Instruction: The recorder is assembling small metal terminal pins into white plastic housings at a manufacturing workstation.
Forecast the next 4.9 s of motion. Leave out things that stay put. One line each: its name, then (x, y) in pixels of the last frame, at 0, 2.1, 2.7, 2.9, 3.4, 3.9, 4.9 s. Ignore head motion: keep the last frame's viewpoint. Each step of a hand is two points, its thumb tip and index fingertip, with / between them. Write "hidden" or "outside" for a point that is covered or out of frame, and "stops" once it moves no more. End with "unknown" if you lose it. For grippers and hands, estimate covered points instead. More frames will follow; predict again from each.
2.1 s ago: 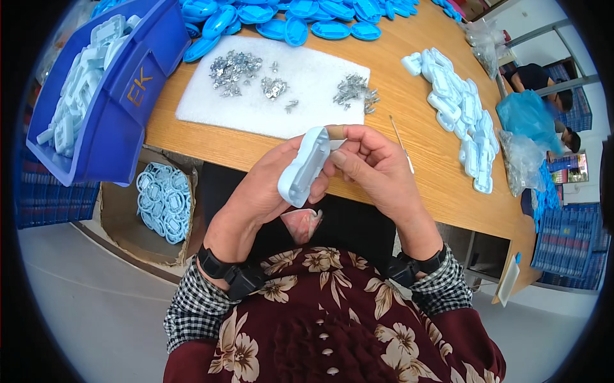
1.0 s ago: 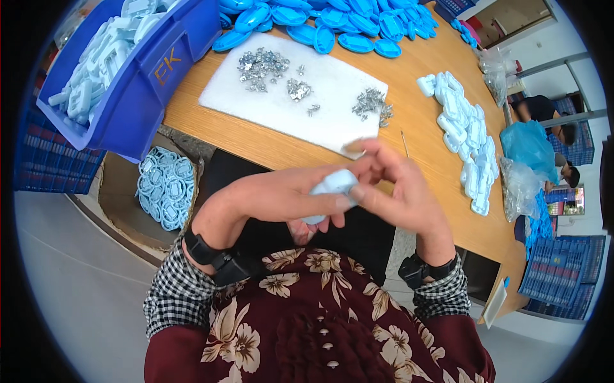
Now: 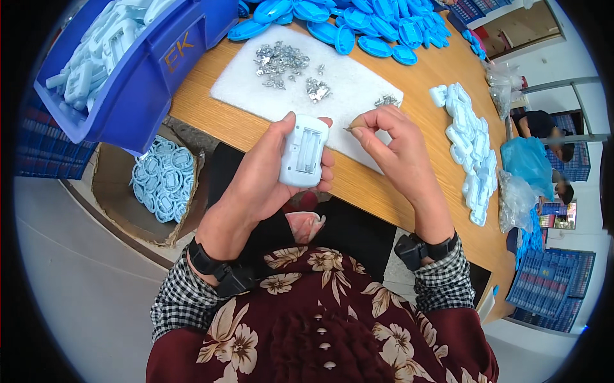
pale blue-white plastic housing: (304, 151) (336, 184) (299, 188) (278, 172) (244, 171) (255, 169) (272, 164)
left hand: (287, 116)/(330, 126) (339, 175)/(339, 148) (303, 169)/(314, 147) (279, 155)/(290, 131) (239, 152)/(260, 129) (252, 153)/(278, 129) (250, 129)/(298, 128)
right hand: (357, 134)/(362, 130) (358, 177)/(353, 165) (340, 153)/(338, 139) (341, 109)/(340, 98) (297, 92)/(298, 90) (339, 94)/(336, 90) (384, 112)/(380, 107)

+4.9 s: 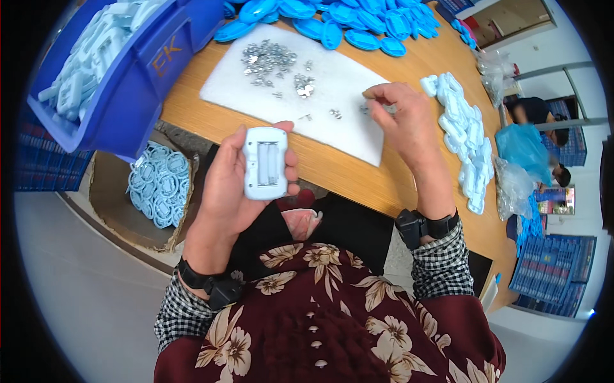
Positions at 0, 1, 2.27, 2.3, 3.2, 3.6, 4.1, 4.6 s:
pale blue-white plastic housing: (266, 163) (297, 165) (319, 180) (318, 179) (320, 184) (327, 189) (326, 191) (316, 188)
small metal terminal pin: hidden (364, 117) (336, 150) (336, 148) hidden hidden hidden hidden
left hand: (242, 128)/(290, 126) (280, 125)/(324, 133) (307, 143)/(339, 151) (306, 142)/(338, 149) (315, 145)/(337, 148) (323, 158)/(338, 151) (327, 170)/(342, 155) (317, 158)/(347, 177)
right hand: (375, 105)/(372, 101) (374, 121)/(373, 120) (339, 162)/(343, 155) (340, 161)/(345, 153) (346, 177)/(346, 165) (347, 166)/(336, 161) (354, 174)/(347, 167) (347, 174)/(346, 171)

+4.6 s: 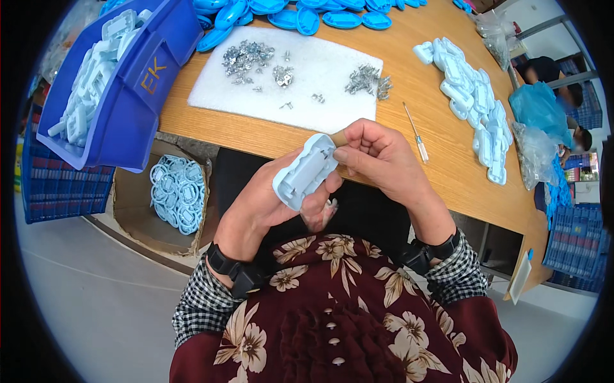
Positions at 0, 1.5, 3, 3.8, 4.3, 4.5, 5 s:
pale blue-white plastic housing: (305, 171) (262, 168) (511, 170) (493, 168) (493, 164) (496, 161) (490, 137)
pale blue-white plastic housing: hidden hidden (479, 148) (479, 148) (479, 148) (478, 143) (454, 109)
left hand: (302, 141)/(337, 157) (252, 114)/(302, 90) (220, 95)/(231, 99) (216, 116)/(221, 123) (199, 116)/(211, 121) (215, 108)/(228, 115) (227, 96)/(241, 104)
right hand: (334, 153)/(335, 150) (397, 144)/(390, 151) (498, 171)/(502, 167) (481, 174)/(495, 164) (482, 171)/(496, 160) (483, 164)/(497, 153) (498, 120)/(502, 118)

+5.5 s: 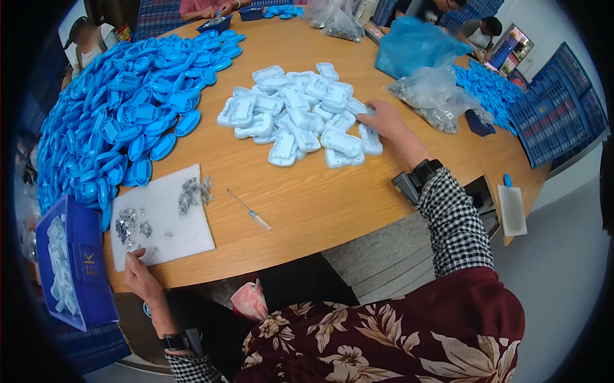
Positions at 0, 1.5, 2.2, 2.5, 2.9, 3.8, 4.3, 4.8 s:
pale blue-white plastic housing: hidden (198, 283) (166, 288) (164, 292) (180, 279) (188, 279) (216, 270) (233, 260)
small metal terminal pin: hidden (165, 234) (165, 234) (171, 237) (179, 274) (191, 267) (201, 258) (222, 249)
right hand: (362, 118)/(370, 105) (230, 223)/(231, 214) (178, 223)/(181, 216) (176, 232)/(178, 229) (189, 266)/(182, 263) (200, 264)/(203, 259) (210, 254)/(212, 248) (230, 244)/(236, 241)

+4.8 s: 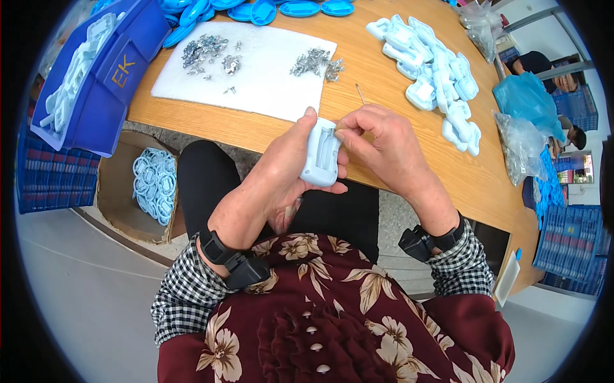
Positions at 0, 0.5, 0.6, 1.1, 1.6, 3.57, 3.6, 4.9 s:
pale blue-white plastic housing: (321, 153) (326, 153) (326, 154) (331, 155) (325, 159) (294, 154) (294, 153) (291, 127)
left hand: (307, 110)/(339, 140) (314, 112)/(342, 142) (312, 111)/(342, 141) (316, 109)/(353, 141) (314, 122)/(340, 132) (296, 123)/(333, 112) (298, 124)/(333, 113) (302, 112)/(312, 100)
right hand: (343, 134)/(348, 135) (347, 140)/(347, 133) (349, 144)/(345, 131) (348, 134)/(337, 123) (338, 138)/(331, 132) (339, 128)/(331, 131) (341, 127)/(332, 128) (351, 67)/(352, 63)

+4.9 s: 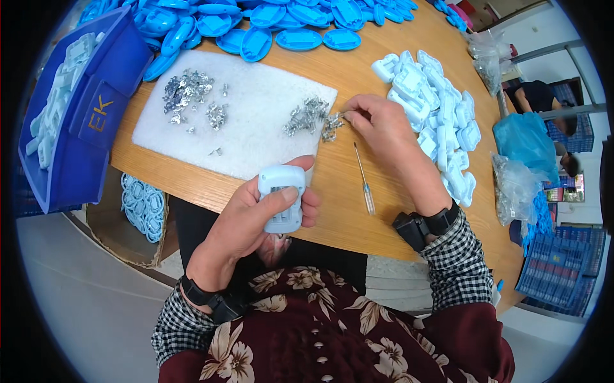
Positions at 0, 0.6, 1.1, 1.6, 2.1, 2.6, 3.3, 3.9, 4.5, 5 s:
pale blue-white plastic housing: (282, 198) (274, 189) (256, 192) (260, 192) (285, 203) (299, 197) (299, 198) (300, 195) (305, 215) (283, 215)
small metal terminal pin: (341, 115) (303, 184) (284, 188) (318, 189) (324, 216) (333, 184) (314, 178) hidden hidden hidden
left hand: (294, 189)/(306, 163) (300, 193)/(301, 158) (276, 197)/(280, 158) (241, 156)/(285, 148) (246, 151)/(289, 151) (291, 167)/(320, 163) (290, 167)/(316, 168) (290, 168)/(318, 167) (295, 196)/(311, 169) (284, 185)/(318, 193)
right hand: (351, 115)/(353, 109) (310, 189)/(316, 179) (292, 194)/(299, 186) (321, 191)/(319, 188) (323, 215)/(320, 213) (340, 191)/(345, 186) (320, 186)/(329, 178) (326, 185)/(330, 169) (323, 195)/(322, 186) (313, 198)/(310, 190)

